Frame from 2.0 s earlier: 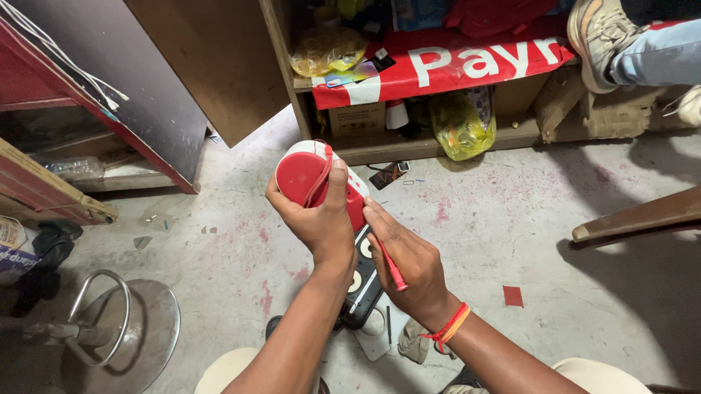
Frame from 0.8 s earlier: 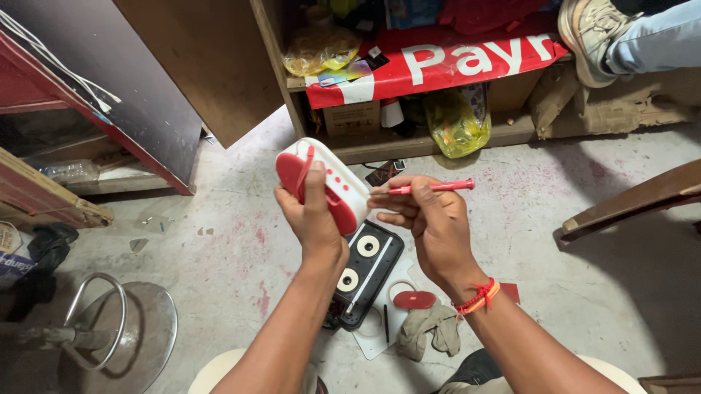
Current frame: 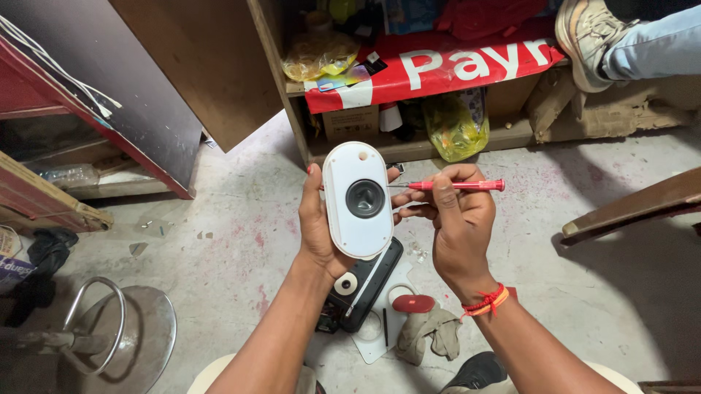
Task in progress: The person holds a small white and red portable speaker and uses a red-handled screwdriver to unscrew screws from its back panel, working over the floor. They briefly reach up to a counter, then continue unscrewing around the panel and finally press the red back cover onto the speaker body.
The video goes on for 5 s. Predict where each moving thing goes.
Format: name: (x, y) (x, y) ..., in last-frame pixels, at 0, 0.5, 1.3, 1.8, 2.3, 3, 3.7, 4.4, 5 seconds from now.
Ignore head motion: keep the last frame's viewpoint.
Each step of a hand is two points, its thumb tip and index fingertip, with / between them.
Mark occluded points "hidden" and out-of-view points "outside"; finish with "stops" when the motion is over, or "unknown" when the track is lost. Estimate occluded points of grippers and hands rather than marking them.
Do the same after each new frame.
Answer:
white and red portable speaker: (358, 200) (357, 201) (350, 198) (354, 201) (375, 213) (377, 216) (376, 213) (355, 204) (348, 203)
slim all-red screwdriver: (451, 186) (454, 195) (446, 218) (447, 217) (430, 219) (438, 219) (434, 215) (456, 193) (456, 188)
left hand: (309, 164)/(380, 160) (308, 163)/(371, 158) (299, 164)/(363, 155) (304, 163)/(373, 159) (342, 173)/(389, 176) (340, 173)/(396, 180) (342, 171)/(391, 177) (308, 165)/(377, 163) (296, 166)/(378, 164)
right hand: (444, 179)/(436, 181) (445, 186)/(436, 198) (426, 215)/(425, 218) (427, 211)/(427, 218) (407, 216)/(405, 202) (423, 217)/(423, 208) (419, 214)/(427, 204) (449, 193)/(448, 184) (455, 180)/(450, 183)

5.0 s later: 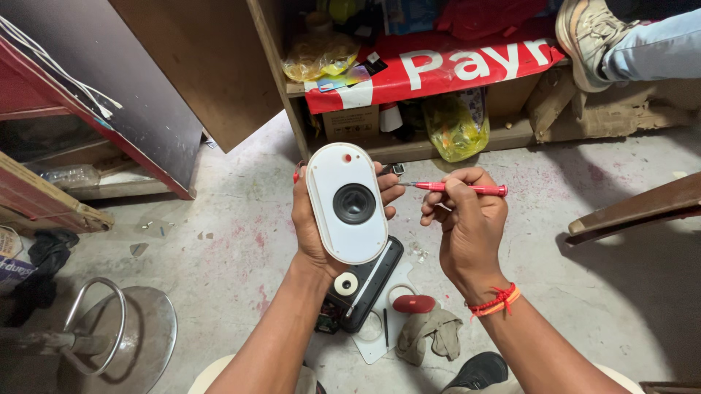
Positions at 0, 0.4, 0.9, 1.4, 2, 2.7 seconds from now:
slim all-red screwdriver: (456, 188) (456, 185) (455, 182) (466, 201) (425, 197) (433, 197)
left hand: (295, 166)/(377, 164) (295, 168)/(377, 164) (295, 169)/(376, 166) (298, 180)/(350, 166) (304, 180)/(352, 168) (304, 184)/(348, 170)
right hand: (455, 180)/(449, 183) (458, 173)/(453, 179) (460, 174)/(449, 183) (468, 177)/(445, 188) (422, 188)/(412, 175) (432, 199)/(422, 184)

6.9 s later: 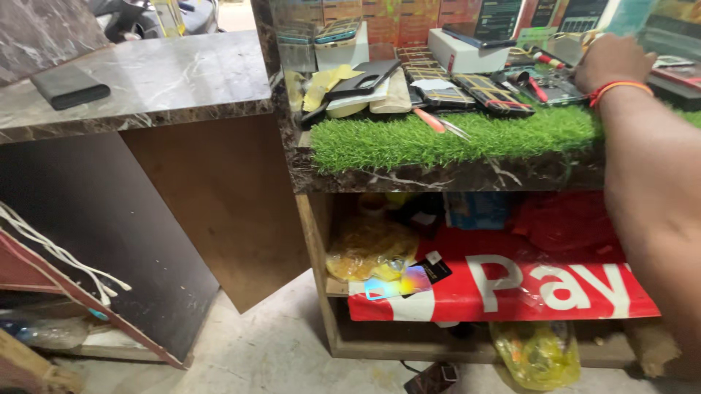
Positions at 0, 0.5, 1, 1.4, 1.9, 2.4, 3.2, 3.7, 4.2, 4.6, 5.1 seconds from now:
red screwdriver with white cap: (548, 59) (516, 201) (480, 365) outside outside outside hidden outside outside outside outside

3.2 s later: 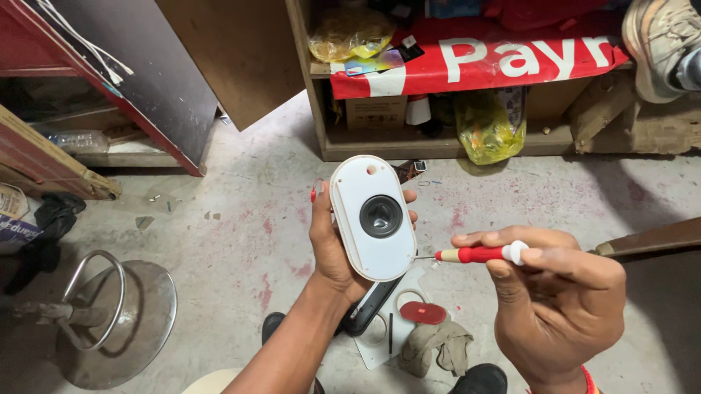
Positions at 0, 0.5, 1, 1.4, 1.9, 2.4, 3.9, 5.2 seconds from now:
red screwdriver with white cap: (476, 254) (451, 273) (444, 271) (442, 268) (451, 252) (452, 232) (453, 238) (440, 241)
left hand: (319, 182)/(389, 173) (322, 179)/(394, 172) (321, 180)/(390, 172) (324, 181)/(389, 173) (334, 180)/(383, 173) (331, 187)/(367, 171) (342, 177)/(386, 176) (340, 166)/(385, 172)
right hand: (494, 259)/(539, 249) (456, 285)/(485, 277) (448, 279)/(478, 273) (439, 277)/(471, 267) (459, 252)/(486, 267) (472, 228)/(500, 246) (470, 235)/(501, 242) (459, 247)/(482, 243)

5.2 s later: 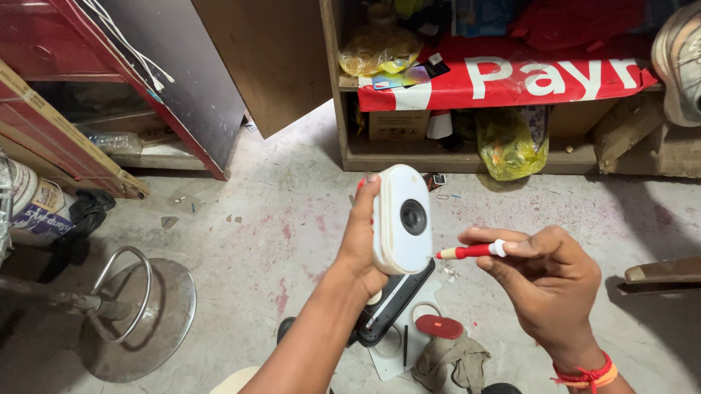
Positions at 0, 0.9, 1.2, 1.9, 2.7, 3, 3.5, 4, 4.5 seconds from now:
white and red portable speaker: (402, 220) (402, 229) (400, 231) (384, 213) (392, 220) (399, 221) (395, 218) (411, 226) (401, 222)
red screwdriver with white cap: (469, 252) (476, 243) (476, 241) (451, 245) (428, 274) (428, 274) (431, 272) (433, 283) (427, 277)
left hand: (373, 175)/(414, 183) (370, 196)/(395, 198) (371, 206)/(386, 201) (365, 176)/(392, 187) (389, 189)/(398, 201) (403, 199)/(402, 207) (393, 186)/(402, 198) (417, 203)/(414, 207) (401, 194)/(405, 207)
right hand: (488, 258)/(513, 256) (490, 238)/(515, 246) (490, 234)/(513, 241) (475, 253)/(484, 235) (428, 277)/(429, 269) (437, 272)/(428, 291) (427, 278)/(434, 268) (434, 276)/(428, 297) (424, 274)/(429, 283)

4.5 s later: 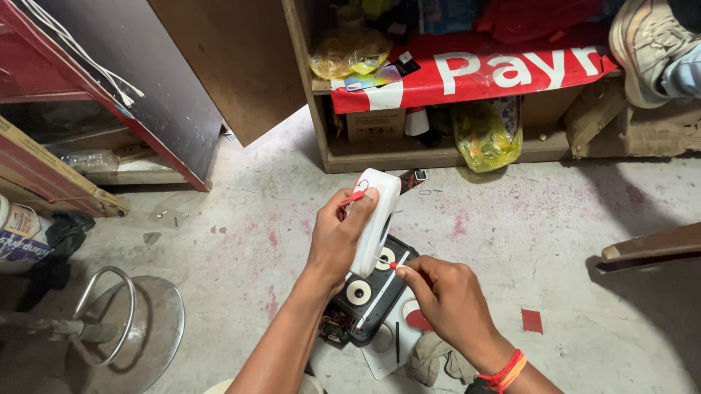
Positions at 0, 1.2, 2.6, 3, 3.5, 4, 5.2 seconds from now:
white and red portable speaker: (375, 221) (352, 215) (384, 224) (382, 221) (381, 222) (378, 225) (375, 215)
red screwdriver with white cap: (405, 273) (468, 249) (409, 291) (411, 291) (403, 286) (391, 288) (413, 280)
left hand: (372, 193)/(378, 205) (304, 173)/(375, 176) (370, 192)/(395, 199) (366, 189)/(390, 196) (368, 191)/(387, 200) (373, 196)/(384, 205) (366, 188)/(378, 196)
right hand: (401, 270)/(408, 278) (454, 249)/(451, 239) (404, 298)/(396, 276) (399, 295)/(394, 275) (398, 293)/(394, 274) (388, 293)/(387, 278) (398, 285)/(400, 273)

